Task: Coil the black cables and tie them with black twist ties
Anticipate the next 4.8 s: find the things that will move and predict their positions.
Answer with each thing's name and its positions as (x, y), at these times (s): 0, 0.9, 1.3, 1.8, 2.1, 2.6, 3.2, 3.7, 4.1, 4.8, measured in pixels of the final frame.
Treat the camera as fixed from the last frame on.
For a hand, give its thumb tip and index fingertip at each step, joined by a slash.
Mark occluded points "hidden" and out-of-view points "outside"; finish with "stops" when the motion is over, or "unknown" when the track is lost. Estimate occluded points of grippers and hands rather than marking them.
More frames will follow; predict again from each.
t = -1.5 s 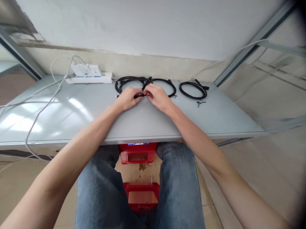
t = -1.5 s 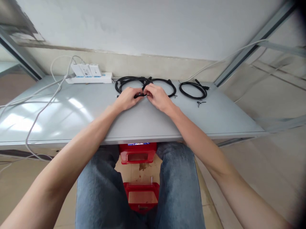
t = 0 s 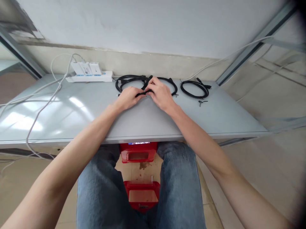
right hand: (145, 90)/(145, 93) (145, 94)/(142, 98) (144, 90)/(142, 95) (144, 87)/(143, 89) (145, 94)/(142, 94) (144, 95)/(144, 97) (144, 95)/(144, 99) (145, 91)/(145, 97) (145, 93)/(143, 97) (143, 91)/(148, 93)

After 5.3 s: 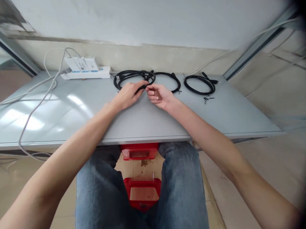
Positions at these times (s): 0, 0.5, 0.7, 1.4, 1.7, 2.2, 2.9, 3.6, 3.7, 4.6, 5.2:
right hand: (143, 86)/(148, 90) (146, 87)/(143, 86) (146, 86)/(143, 88) (145, 86)/(143, 88) (145, 83)/(147, 89) (145, 86)/(150, 87) (149, 82)/(146, 83) (149, 86)/(143, 89) (149, 86)/(143, 89) (148, 82)/(148, 86) (147, 82)/(147, 85)

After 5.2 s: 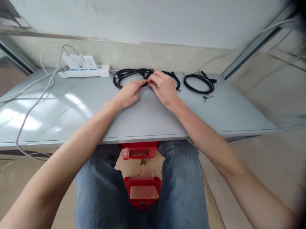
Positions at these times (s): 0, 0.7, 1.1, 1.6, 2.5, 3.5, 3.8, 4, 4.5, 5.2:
left hand: (143, 88)/(150, 85) (142, 89)/(150, 83) (144, 89)/(151, 86) (145, 88)/(152, 82) (142, 93)/(138, 97) (142, 92)/(139, 95) (141, 93)/(139, 96) (142, 90)/(140, 94) stops
right hand: (148, 80)/(147, 83) (149, 83)/(148, 87) (144, 87)/(148, 88) (148, 88)/(150, 86) (150, 90)/(151, 90) (153, 89)/(151, 94) (151, 90)/(149, 96) (150, 87)/(149, 89) (150, 84)/(150, 90) (150, 89)/(149, 90)

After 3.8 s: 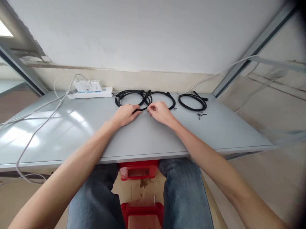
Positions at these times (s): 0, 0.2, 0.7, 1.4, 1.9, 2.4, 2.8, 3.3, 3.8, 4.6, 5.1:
right hand: (149, 109)/(147, 114) (148, 107)/(147, 108) (148, 104)/(148, 109) (147, 109)/(147, 109) (147, 109)/(148, 108) (148, 106)/(147, 107) (146, 103)/(145, 106) (146, 104)/(143, 107) (145, 104)/(144, 105) (145, 104)/(147, 111) (143, 103)/(148, 105)

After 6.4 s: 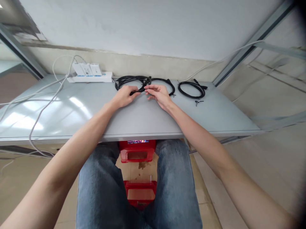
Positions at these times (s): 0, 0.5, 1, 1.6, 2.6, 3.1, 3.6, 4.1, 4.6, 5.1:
right hand: (143, 89)/(144, 88) (143, 89)/(144, 89) (146, 92)/(147, 94) (143, 90)/(145, 93) (144, 93)/(146, 95) (141, 92)/(144, 93) (143, 95)/(147, 96) (143, 91)/(148, 92) stops

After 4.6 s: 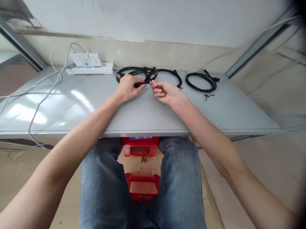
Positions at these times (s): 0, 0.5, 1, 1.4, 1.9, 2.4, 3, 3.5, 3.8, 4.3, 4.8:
right hand: (150, 85)/(153, 82) (149, 87)/(152, 85) (148, 81)/(151, 85) (143, 79)/(148, 79) (145, 83)/(146, 83) (148, 82)/(150, 83) (146, 83)/(150, 85) (150, 86)/(151, 85) (145, 81)/(152, 84) (148, 83)/(151, 85) (145, 86)/(148, 89)

